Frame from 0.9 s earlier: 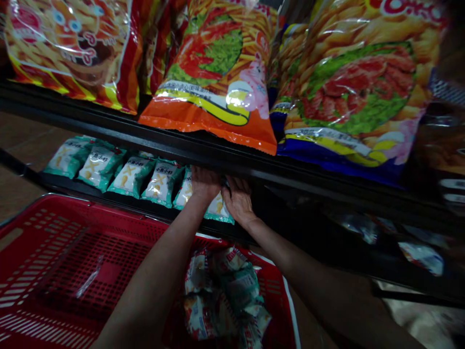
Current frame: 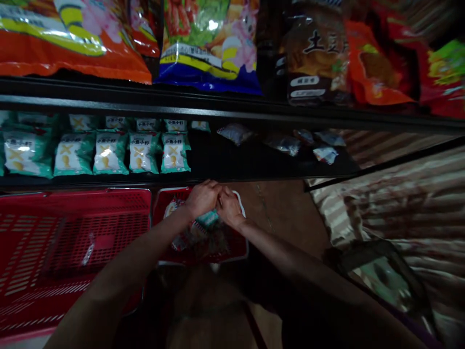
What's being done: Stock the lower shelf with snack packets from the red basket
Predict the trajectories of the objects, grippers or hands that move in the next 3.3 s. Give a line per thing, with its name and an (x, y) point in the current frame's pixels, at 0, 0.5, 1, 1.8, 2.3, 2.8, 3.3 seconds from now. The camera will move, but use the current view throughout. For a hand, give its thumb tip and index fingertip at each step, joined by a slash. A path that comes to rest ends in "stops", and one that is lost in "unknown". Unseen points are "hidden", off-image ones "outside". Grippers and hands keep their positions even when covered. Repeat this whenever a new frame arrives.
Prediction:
teal and white snack packet: (209, 218) (217, 209) (222, 204) (225, 213) (226, 218) (228, 219) (224, 221)
left hand: (214, 193)/(220, 191) (211, 218)/(212, 204) (223, 203)/(223, 200) (209, 190)/(210, 184) (219, 197)/(212, 195) (212, 192)/(206, 199) unknown
right hand: (217, 199)/(212, 193) (221, 211)/(219, 205) (238, 180)/(231, 182) (232, 187)/(234, 186) (228, 191)/(229, 190) (226, 190)/(227, 189) (230, 183)/(225, 183)

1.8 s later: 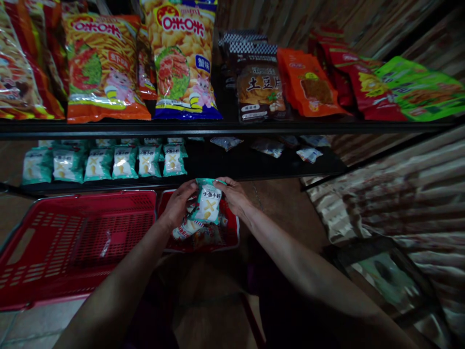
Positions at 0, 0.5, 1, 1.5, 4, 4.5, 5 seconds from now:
teal and white snack packet: (209, 202) (208, 204) (210, 205) (207, 207) (196, 187) stops
left hand: (196, 184)/(198, 181) (202, 189)/(199, 189) (198, 186)/(194, 192) unknown
right hand: (213, 182)/(217, 182) (210, 185)/(213, 185) (208, 184)/(211, 184) (211, 179)/(209, 180) (198, 200)/(203, 198) (199, 196)/(203, 201) (199, 199)/(202, 203)

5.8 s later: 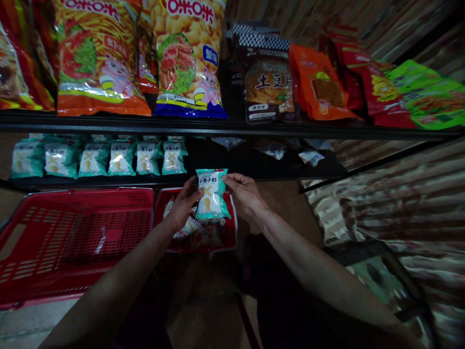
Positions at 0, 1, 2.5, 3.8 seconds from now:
teal and white snack packet: (211, 194) (216, 186) (188, 184) (196, 188)
left hand: (202, 189)/(199, 177) (211, 204)/(208, 209) (176, 176)/(183, 171) (177, 178)/(174, 180)
right hand: (221, 177)/(223, 181) (228, 169)/(232, 176) (197, 200)/(204, 202) (211, 197)/(215, 199)

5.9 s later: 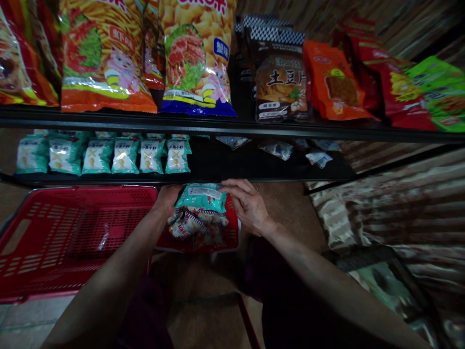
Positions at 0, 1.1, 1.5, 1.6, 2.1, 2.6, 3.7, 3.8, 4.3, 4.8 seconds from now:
teal and white snack packet: (202, 199) (211, 189) (203, 190) (204, 185) (201, 185) (211, 196) (215, 187) (211, 185) (213, 174) (211, 155)
left hand: (189, 184)/(184, 184) (188, 178)/(184, 181) (180, 172)/(177, 177) (179, 170)/(182, 174) (199, 183)/(194, 173) (210, 194)/(204, 176) (212, 197)/(208, 182) (209, 195)/(205, 179) (214, 187)/(210, 172) (209, 164)/(203, 152)
right hand: (232, 197)/(217, 191) (229, 188)/(233, 193) (221, 196)/(223, 197) (221, 195)/(225, 196) (217, 206)/(218, 199) (222, 183)/(223, 186) (227, 182)/(227, 183) (220, 190)/(222, 186) (220, 190)/(223, 182) (214, 164)/(219, 159)

